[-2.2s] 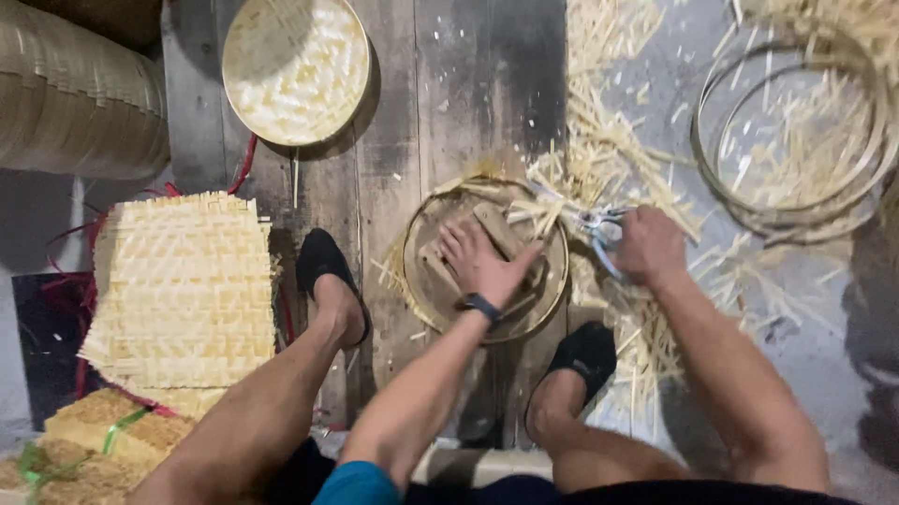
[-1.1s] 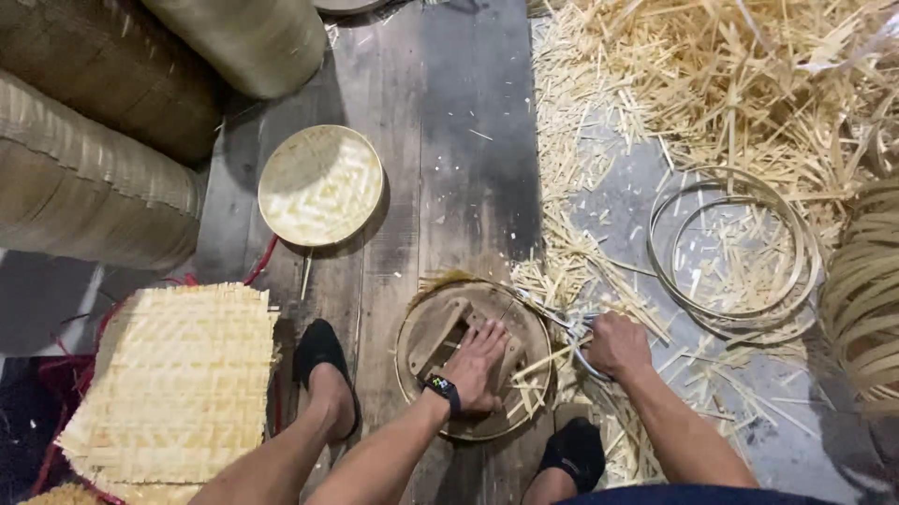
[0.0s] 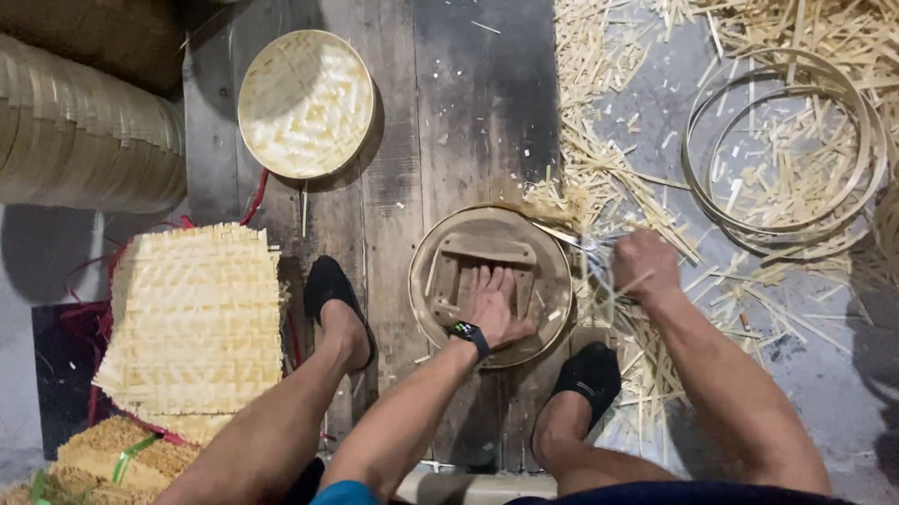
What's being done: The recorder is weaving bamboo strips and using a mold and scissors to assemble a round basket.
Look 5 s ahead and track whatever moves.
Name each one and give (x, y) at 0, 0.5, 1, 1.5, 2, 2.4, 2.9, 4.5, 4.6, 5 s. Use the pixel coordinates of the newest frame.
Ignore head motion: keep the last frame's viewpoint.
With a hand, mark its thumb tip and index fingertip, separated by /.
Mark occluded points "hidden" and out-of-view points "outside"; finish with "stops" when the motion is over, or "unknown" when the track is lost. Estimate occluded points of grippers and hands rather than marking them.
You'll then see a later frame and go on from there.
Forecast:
metal scissors: (590, 247) (589, 255) (581, 246) (654, 240) (671, 253) stops
round wooden mold: (490, 286) (495, 287) (496, 293) (494, 297) (513, 295) (498, 303) (503, 278) (537, 297) (536, 310) (522, 294)
round woven bamboo basket: (490, 289) (495, 290) (496, 296) (493, 300) (511, 299) (498, 304) (504, 280) outside stops
woven bamboo mat: (194, 320) (194, 320) (194, 320) (194, 320) (194, 320) (194, 320) (194, 320) (184, 362) (184, 363) (322, 214)
left hand: (534, 316)/(501, 264) (512, 342)/(514, 280) (492, 340)/(517, 298) (512, 262)/(512, 257) (547, 227)/(536, 222) (439, 264)/(434, 269) (462, 346)/(459, 337) (274, 350)/(254, 344) (246, 351)/(242, 349) (367, 325)/(367, 292)
right hand: (617, 255)/(627, 262) (592, 264)/(625, 255) (604, 260)/(615, 246) (652, 286)/(693, 253) (582, 288)/(586, 293) (572, 333)/(576, 332) (566, 325)/(569, 330) (661, 376)/(638, 352) (631, 336)/(605, 314) (600, 317)/(585, 310)

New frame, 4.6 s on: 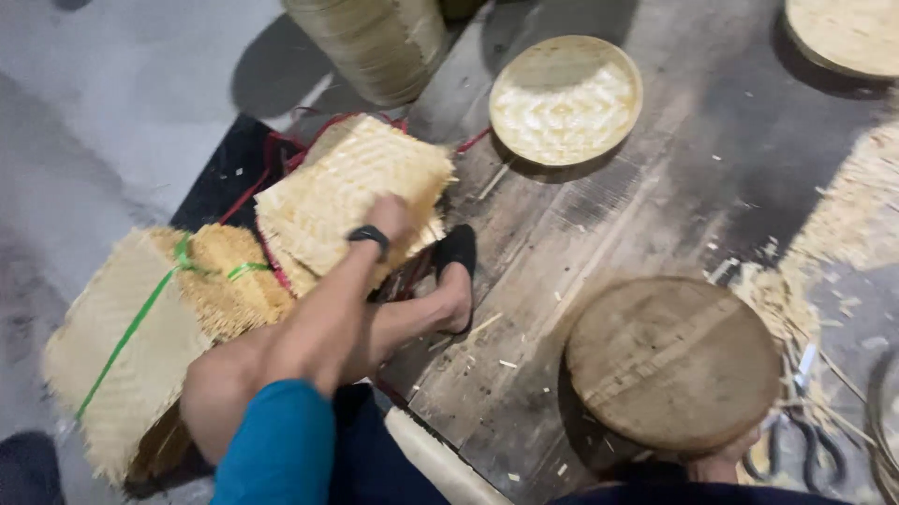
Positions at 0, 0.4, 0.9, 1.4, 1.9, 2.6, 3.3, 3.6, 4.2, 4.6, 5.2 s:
round wooden mold: (673, 365) (643, 344) hidden hidden hidden hidden hidden hidden hidden hidden hidden
woven bamboo mat: (358, 194) (650, 163) (656, 318) (670, 319) (676, 316) (625, 328) (632, 318) (663, 338) stops
thin bamboo hoop: hidden hidden hidden hidden hidden outside outside outside (750, 347) (745, 369) (717, 335)
left hand: (404, 220)/(399, 215) (597, 271)/(630, 246) (584, 282)/(565, 244) (587, 285)/(580, 274) (600, 291)/(592, 284) (574, 290)/(551, 282) (587, 283)/(564, 237) (759, 288)/(730, 258) (619, 227)/(608, 254) (648, 239)/(645, 268) (601, 247)/(605, 281)
right hand: (762, 448)/(745, 414) (709, 414)/(692, 398) (728, 397)/(738, 397) (652, 355)/(680, 324) (642, 359)/(669, 326) (894, 460)/outside outside outside outside outside outside/(860, 405)

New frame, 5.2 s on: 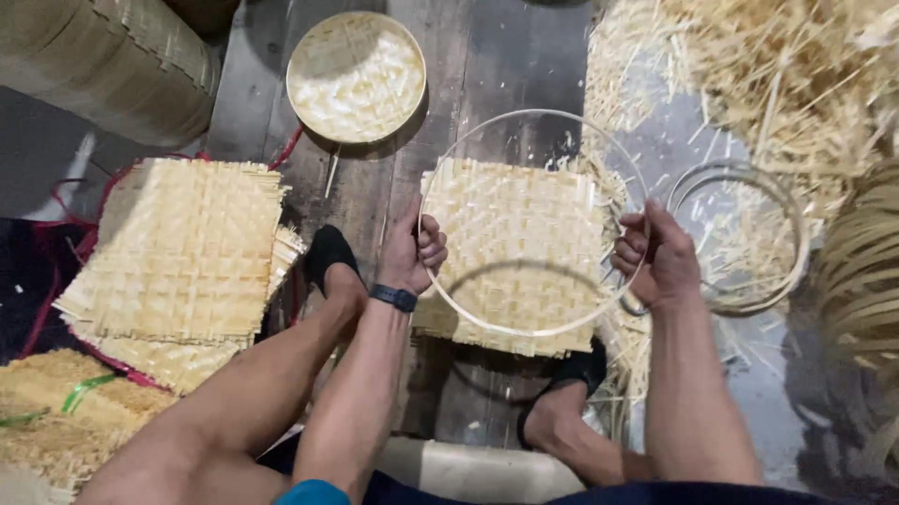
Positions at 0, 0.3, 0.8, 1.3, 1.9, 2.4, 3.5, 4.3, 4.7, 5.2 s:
woven bamboo mat: (511, 255) (511, 255) (511, 255) (511, 255) (511, 255) (511, 255) (527, 238) (518, 240) (517, 249) (494, 249)
thin bamboo hoop: (534, 222) (524, 255) (506, 229) (512, 241) (512, 246) (517, 245) (527, 239) (518, 241) (517, 250) (494, 249)
left hand: (415, 194)/(433, 223) (415, 187)/(416, 214) (414, 211)/(414, 211) (433, 238)/(426, 229) (437, 241)/(429, 236) (455, 219)/(440, 196) (531, 167)/(523, 171) (536, 155)/(523, 176) (476, 175)/(466, 193) (399, 195)/(404, 204)
right hand: (665, 197)/(637, 222) (633, 202)/(645, 231) (586, 237)/(593, 226) (588, 252)/(594, 246) (590, 246)/(596, 244) (528, 278)/(559, 237) (584, 157)/(591, 154) (585, 171)/(577, 198) (582, 181)/(573, 203) (662, 219)/(665, 222)

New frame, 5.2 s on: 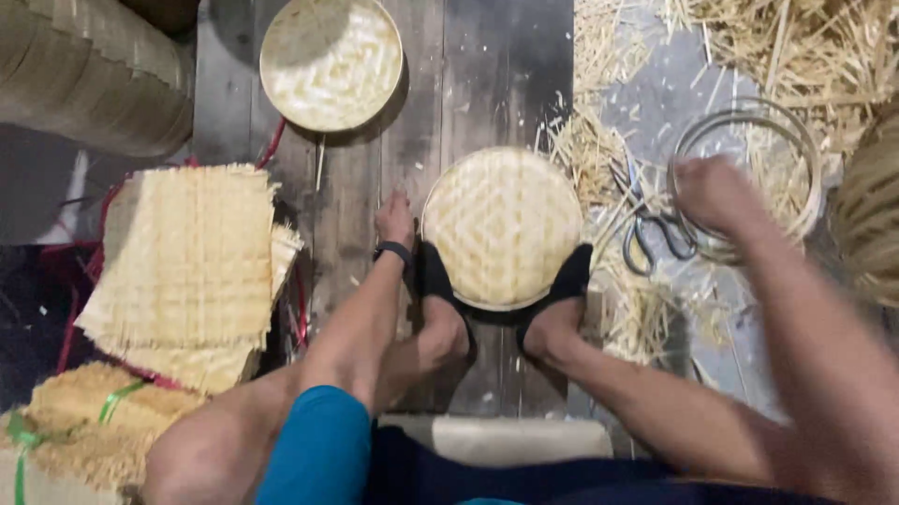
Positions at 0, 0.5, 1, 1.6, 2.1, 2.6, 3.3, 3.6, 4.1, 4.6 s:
metal scissors: (643, 216) (643, 216) (643, 216) (635, 235) (598, 235) (611, 233) (600, 234) (593, 228) (599, 228) (605, 230)
round wooden mold: hidden hidden (525, 222) (504, 234) (507, 229) (508, 230) (501, 235) (508, 235) (505, 243) (506, 245)
woven bamboo mat: (501, 227) (507, 239) (523, 222) (504, 234) (508, 231) (507, 236) (499, 241) (506, 241) (503, 247) (504, 249)
thin bamboo hoop: (501, 227) (507, 240) (523, 225) (502, 237) (505, 231) (506, 233) (499, 238) (506, 238) (503, 246) (504, 248)
left hand: (397, 185)/(403, 193) (428, 204)/(445, 216) (422, 186)/(445, 197) (552, 250)/(527, 194) (539, 254)/(540, 206) (525, 271)/(548, 222) (497, 273)/(541, 248) (543, 276)/(521, 222) (516, 283)/(525, 238) (495, 294)/(525, 254)
right hand: (675, 176)/(679, 178) (590, 236)/(589, 241) (626, 212)/(594, 222) (636, 267)/(653, 254) (595, 251)/(620, 246) (611, 246)/(630, 236) (601, 246)/(628, 237) (592, 230)/(617, 218) (617, 230)/(629, 229) (608, 235)/(628, 229)

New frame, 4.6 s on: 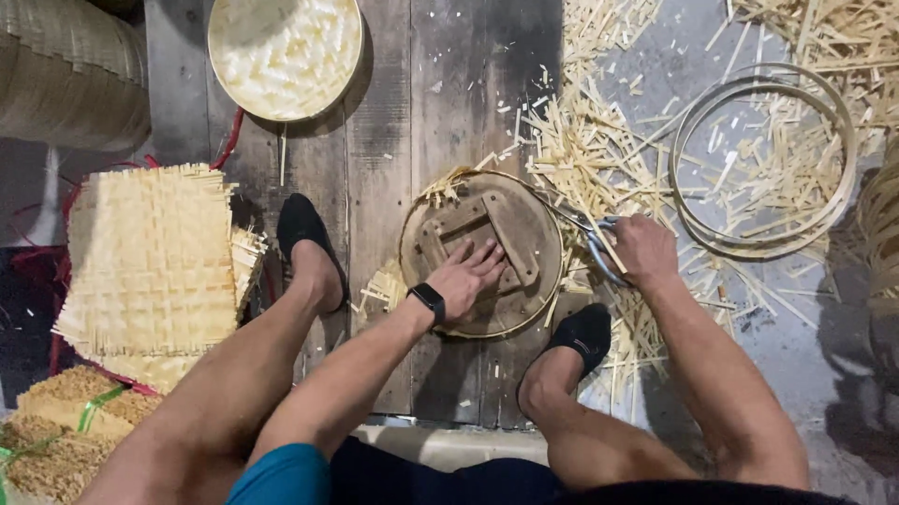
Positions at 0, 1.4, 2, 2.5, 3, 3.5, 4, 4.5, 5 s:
metal scissors: (591, 231) (583, 223) (593, 232) (573, 220) (590, 245) (596, 241) (589, 231) (570, 224) (618, 202)
left hand: (469, 308)/(502, 263) (497, 308)/(527, 246) (538, 264)/(485, 223) (506, 288)/(511, 250) (475, 322)/(506, 272) (475, 304)/(496, 261) (504, 280)/(501, 217) (469, 308)/(498, 299) (470, 318)/(496, 316)
right hand: (594, 239)/(617, 231) (594, 240)/(616, 219) (609, 242)/(622, 232) (600, 235)/(619, 215) (604, 245)/(623, 228) (608, 263)/(626, 241) (606, 251)/(613, 243) (597, 242)/(602, 210) (616, 223)/(636, 222)

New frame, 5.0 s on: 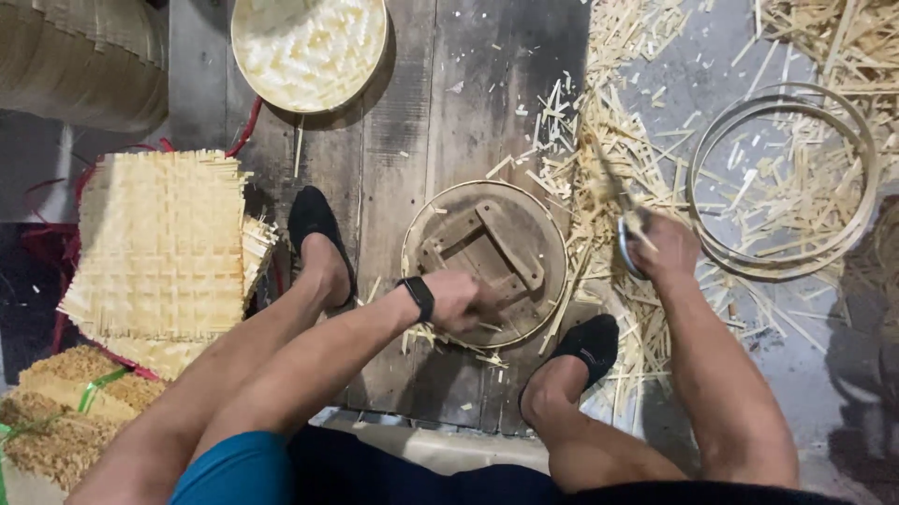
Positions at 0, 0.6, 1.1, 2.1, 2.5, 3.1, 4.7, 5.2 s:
metal scissors: (625, 213) (644, 215) stops
round wooden mold: (486, 264) (497, 266) (488, 256) (483, 254) (490, 239) (479, 252) hidden hidden
woven bamboo mat: (486, 265) (499, 252) (495, 247) (474, 285) (481, 284) (464, 315) outside outside
thin bamboo hoop: (486, 264) (498, 251) (495, 246) (474, 283) (481, 282) (464, 315) outside outside
round woven bamboo basket: (308, 42) (308, 42) (308, 42) (308, 42) (308, 42) (308, 42) (308, 42) outside
left hand: (475, 320)/(500, 319) (534, 190)/(526, 187) (481, 174)/(468, 180) (417, 274)/(421, 272) unknown
right hand: (622, 233)/(642, 233) (563, 246)/(569, 250) (565, 238)/(577, 227) (573, 258)/(574, 270) (577, 257)/(577, 257) (564, 253)/(573, 241) unknown

